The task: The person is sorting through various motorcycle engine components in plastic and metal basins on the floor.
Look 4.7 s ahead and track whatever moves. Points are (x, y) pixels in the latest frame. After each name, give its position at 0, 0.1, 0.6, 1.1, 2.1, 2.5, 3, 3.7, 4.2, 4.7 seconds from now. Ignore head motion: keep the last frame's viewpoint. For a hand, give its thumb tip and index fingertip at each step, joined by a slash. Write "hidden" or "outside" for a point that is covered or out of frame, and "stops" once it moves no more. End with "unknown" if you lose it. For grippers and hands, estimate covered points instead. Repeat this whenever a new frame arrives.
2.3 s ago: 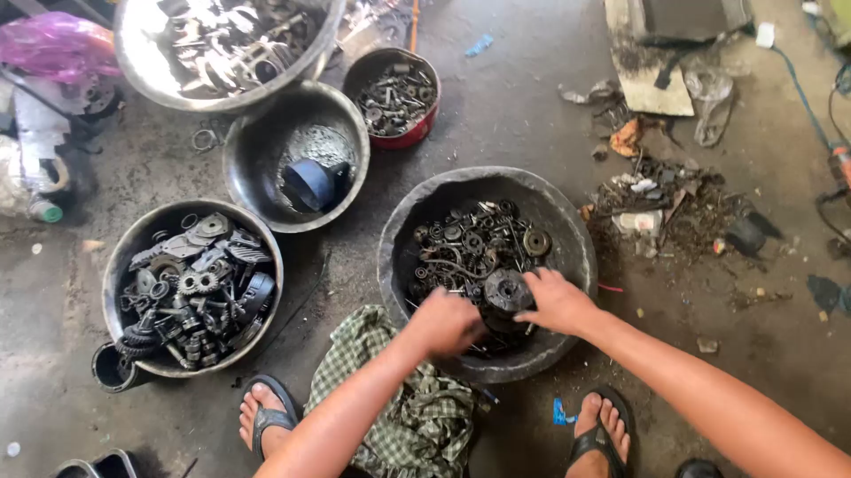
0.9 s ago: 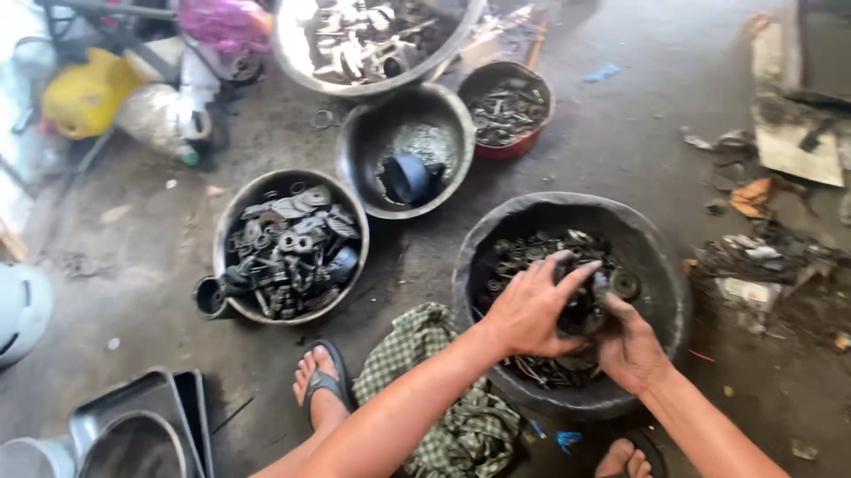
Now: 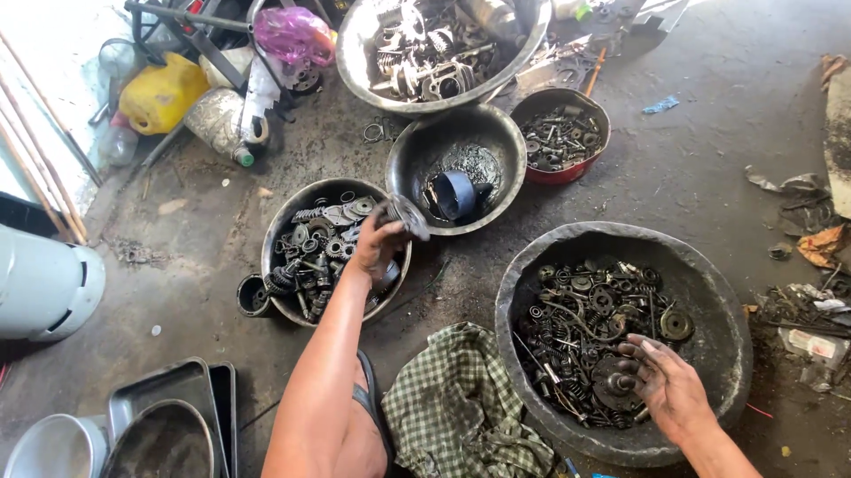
dark round metal clutch disc: (406, 218) (377, 207) hidden hidden hidden hidden hidden hidden hidden hidden
dark toothed gear with raised hub: (617, 382) (617, 382) (617, 382) (618, 370) (508, 223) hidden hidden hidden hidden hidden
left hand: (400, 229)/(413, 203) (397, 217)/(382, 187) (394, 231)/(365, 193) (533, 237)/(535, 225) (513, 251)/(505, 205) (361, 211)/(327, 203) (426, 176)/(421, 171) (566, 287)/(578, 274) (577, 284)/(590, 275) (586, 263)/(582, 260)
right hand: (652, 349)/(633, 337) (654, 348)/(636, 336) (682, 358)/(681, 349) (619, 382)/(629, 366) (657, 362)/(646, 349) (710, 366)/(704, 359) (700, 339)/(693, 303) (682, 359)/(689, 354) (663, 322)/(655, 311) (639, 326)/(644, 307)

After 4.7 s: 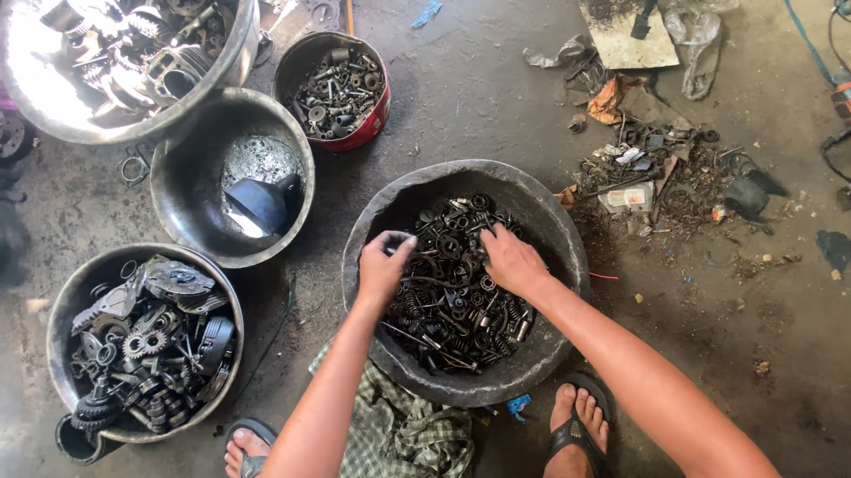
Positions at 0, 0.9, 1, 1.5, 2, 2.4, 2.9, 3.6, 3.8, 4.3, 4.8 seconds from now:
small dark metal bushing: hidden hidden hidden (629, 303) (630, 316) (630, 327) stops
left hand: (411, 242)/(408, 240) (433, 233)/(428, 225) (465, 261)/(458, 253) (448, 288)/(443, 272) (419, 312)/(419, 299) (408, 310)/(408, 293) (418, 292)/(414, 290) (442, 265)/(441, 261) (444, 276)/(445, 277) (439, 284)/(452, 273) (487, 318)/(486, 314)
right hand: (494, 264)/(490, 245) (506, 281)/(506, 270) (506, 275)/(502, 267) (616, 297)/(625, 293) (561, 281)/(567, 269) (462, 316)/(461, 298) (517, 305)/(519, 294) (521, 263)/(515, 264) (500, 245)/(499, 234) (492, 228)/(484, 222) (491, 236)/(495, 214)

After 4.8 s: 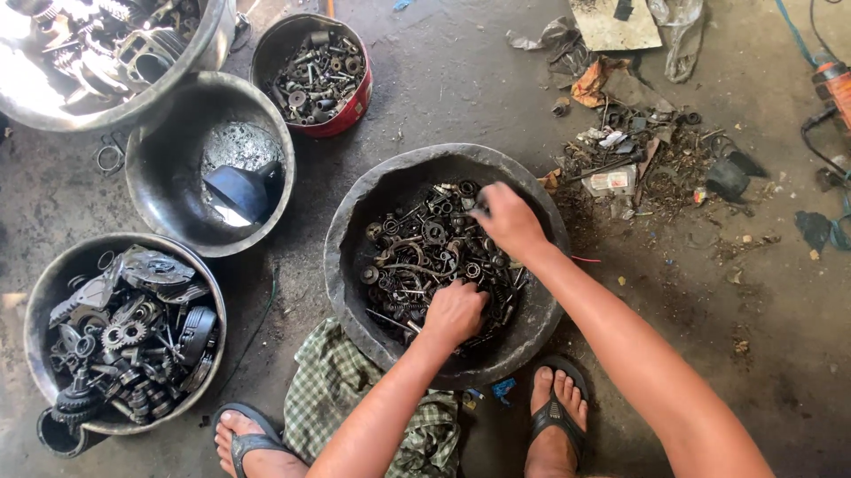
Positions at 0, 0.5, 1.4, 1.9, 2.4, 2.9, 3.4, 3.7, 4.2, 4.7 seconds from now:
handful of black coil springs: (430, 269) (433, 276) (445, 293) (408, 282) (458, 296) (457, 298) (456, 299) stops
left hand: (476, 305)/(475, 301) (426, 255)/(439, 273) (434, 262)/(449, 269) (394, 258)/(407, 253) (442, 267)/(463, 265) (448, 271)/(463, 265) (447, 274)/(463, 268) (451, 279)/(461, 269) (448, 280)/(457, 269) (438, 271)/(449, 273)
right hand: (478, 222)/(482, 200) (503, 303)/(511, 301) (493, 243)/(501, 237) (507, 240)/(514, 238) (479, 275)/(475, 268) (479, 267)/(478, 268) (477, 276)/(478, 274) (475, 290)/(480, 270) (465, 304)/(467, 285) (500, 283)/(496, 272)

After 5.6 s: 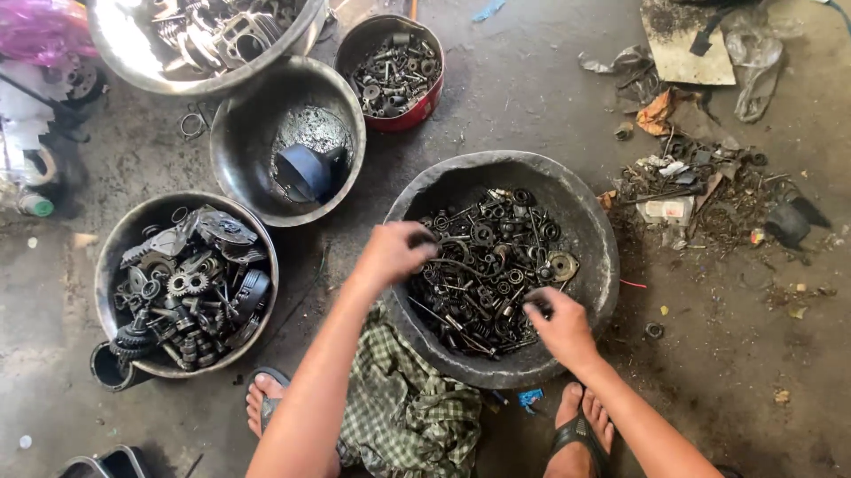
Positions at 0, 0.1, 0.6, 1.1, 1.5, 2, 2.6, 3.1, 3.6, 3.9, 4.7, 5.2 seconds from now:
small bunch of black coil springs: hidden hidden hidden hidden hidden hidden hidden (447, 236) (427, 251) (445, 261) (471, 276) (470, 279)
left hand: (428, 242)/(428, 234) (437, 270)/(438, 258) (427, 288)/(426, 274) (483, 283)/(492, 269) (487, 298)/(489, 276) (440, 238)/(441, 237) (450, 247)/(449, 254) (441, 244)/(451, 229) (422, 235)/(436, 232) (436, 241)/(446, 244) (478, 284)/(479, 257) (500, 309)/(491, 267)
right hand: (530, 306)/(530, 296) (520, 312)/(519, 300) (510, 318)/(511, 309) (500, 302)/(498, 288) (508, 302)/(507, 292) (547, 294)/(551, 292) (505, 305)/(495, 291) (478, 302)/(476, 290) (495, 315)/(492, 296) (500, 307)/(501, 289) (524, 281)/(510, 270) (503, 290)/(499, 285)

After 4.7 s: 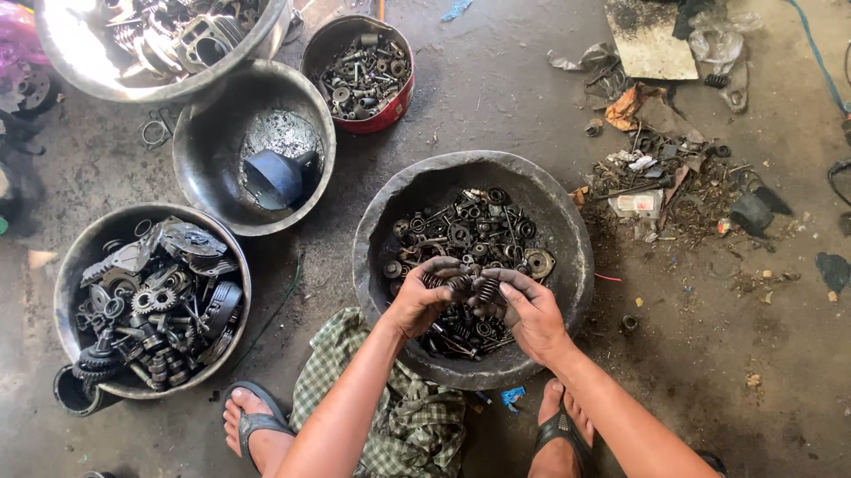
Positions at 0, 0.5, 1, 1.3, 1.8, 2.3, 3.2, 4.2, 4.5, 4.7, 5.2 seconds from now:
small bunch of black coil springs: (449, 281) (449, 284) (437, 273) (443, 275) (464, 306) hidden hidden hidden hidden hidden hidden
left hand: (457, 289)/(457, 261) (479, 312)/(469, 271) (453, 272)/(449, 256) (419, 253)/(444, 259) (463, 278)/(463, 280) (156, 37)/(200, 46) (396, 260)/(397, 247) (465, 293)/(468, 277) (476, 304)/(471, 285) (461, 334)/(453, 327) (429, 292)/(433, 292)
right hand: (502, 284)/(488, 273) (482, 293)/(478, 288) (536, 257)/(540, 252) (541, 263)/(529, 262) (507, 292)/(510, 278) (528, 297)/(529, 287) (507, 305)/(508, 297) (488, 307)/(492, 279) (515, 290)/(516, 272) (532, 288)/(539, 276) (495, 329)/(492, 319)

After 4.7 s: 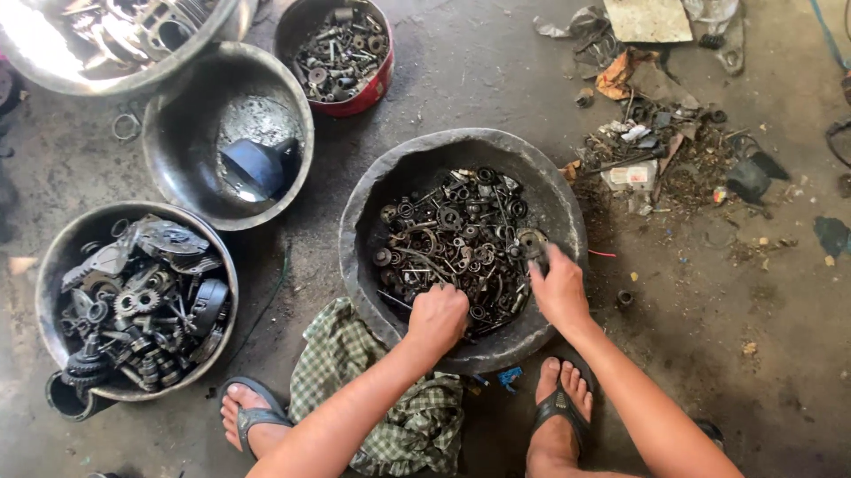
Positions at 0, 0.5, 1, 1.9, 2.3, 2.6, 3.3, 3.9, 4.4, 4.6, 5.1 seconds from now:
left hand: (459, 317)/(450, 310) (423, 277)/(428, 276) (365, 223)/(381, 209) (421, 298)/(434, 279) (408, 232)/(415, 231) (444, 282)/(449, 284) (416, 254)/(429, 244) (406, 296)/(416, 275) (418, 296)/(414, 279) (396, 242)/(402, 216) (425, 305)/(430, 299)
right hand: (528, 266)/(535, 253) (493, 309)/(490, 299) (495, 305)/(492, 299) (486, 274)/(484, 270) (494, 291)/(489, 268) (517, 257)/(522, 237) (467, 302)/(469, 297) (517, 266)/(523, 253) (487, 313)/(481, 296) (488, 313)/(485, 287) (521, 251)/(531, 234)

